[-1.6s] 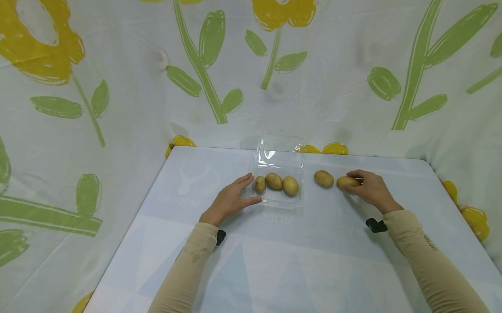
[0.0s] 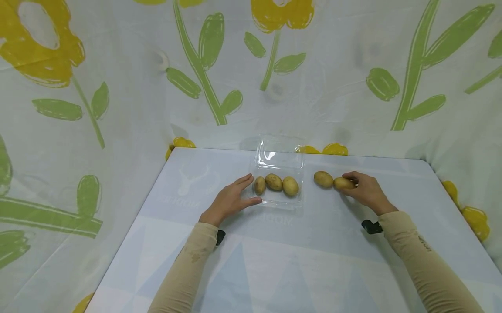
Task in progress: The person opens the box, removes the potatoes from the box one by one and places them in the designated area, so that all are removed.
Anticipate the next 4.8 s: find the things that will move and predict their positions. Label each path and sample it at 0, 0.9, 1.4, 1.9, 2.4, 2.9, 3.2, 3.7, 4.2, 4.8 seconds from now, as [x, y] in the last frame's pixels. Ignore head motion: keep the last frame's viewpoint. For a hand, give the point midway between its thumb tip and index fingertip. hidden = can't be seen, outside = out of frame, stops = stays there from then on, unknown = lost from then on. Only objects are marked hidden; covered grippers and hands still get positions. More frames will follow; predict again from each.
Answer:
right hand: [341, 184] [344, 168] [334, 165] [316, 166] [294, 168] [279, 174] [273, 176] [267, 178] [267, 183] [267, 184]

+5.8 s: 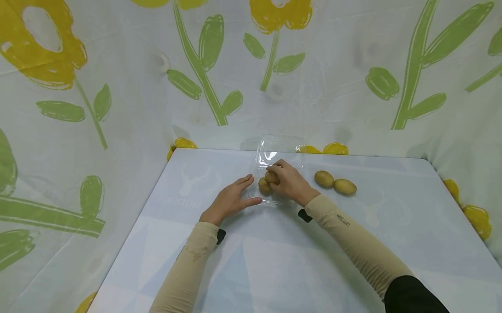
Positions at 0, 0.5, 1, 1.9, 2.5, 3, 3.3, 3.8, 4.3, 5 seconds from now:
brown spotted potato: [272, 177] [277, 175] [287, 174] [319, 179] [348, 181] [363, 182] [368, 182] [368, 184] [367, 184] [364, 185]
right hand: [268, 178] [273, 175] [281, 174] [314, 179] [344, 182] [360, 182] [365, 182] [364, 184] [363, 184] [359, 184]

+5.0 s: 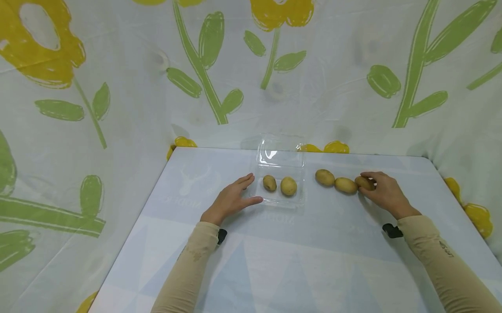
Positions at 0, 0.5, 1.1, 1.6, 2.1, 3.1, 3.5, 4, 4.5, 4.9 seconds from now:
right hand: [360, 183] [360, 183] [360, 173] [345, 168] [326, 166] [287, 175] [282, 177] [278, 182] stops

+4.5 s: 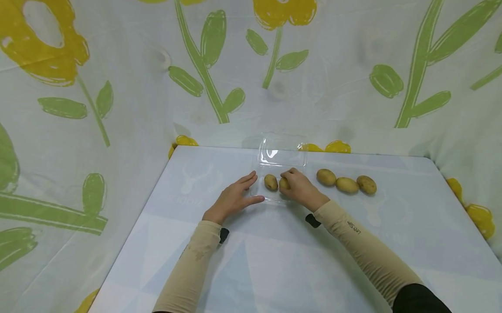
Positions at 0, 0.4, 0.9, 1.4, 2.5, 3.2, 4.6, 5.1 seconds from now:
plump yellow potato: [285, 184] [284, 185] [284, 184] [284, 183] [311, 177] [347, 180] [395, 188] [394, 191]
right hand: [280, 183] [278, 184] [277, 185] [277, 184] [303, 177] [339, 180] [389, 184] [389, 188]

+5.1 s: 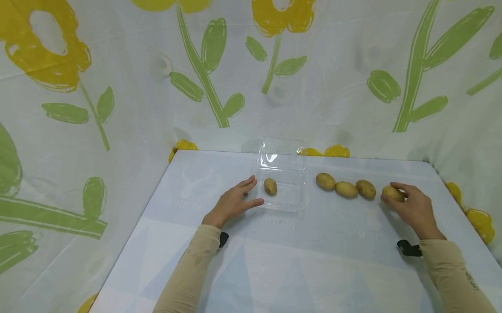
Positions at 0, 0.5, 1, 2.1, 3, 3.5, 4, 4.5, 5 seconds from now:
right hand: [388, 191] [385, 193] [387, 193] [387, 186] [359, 172] [336, 166] [315, 161] [296, 159] [285, 162]

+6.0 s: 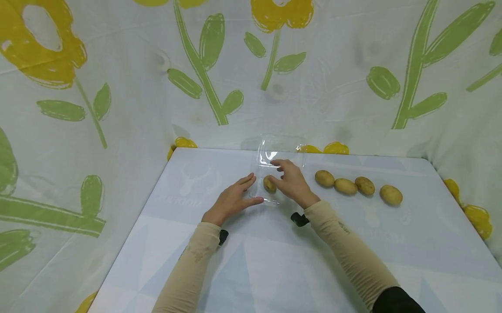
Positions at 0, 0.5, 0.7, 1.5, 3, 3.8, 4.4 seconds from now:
small blemished potato: [269, 183] [269, 183] [269, 182] [271, 185] [272, 181] [294, 173] [320, 173]
right hand: [268, 171] [264, 178] [263, 181] [265, 185] [266, 182] [287, 175] [313, 174]

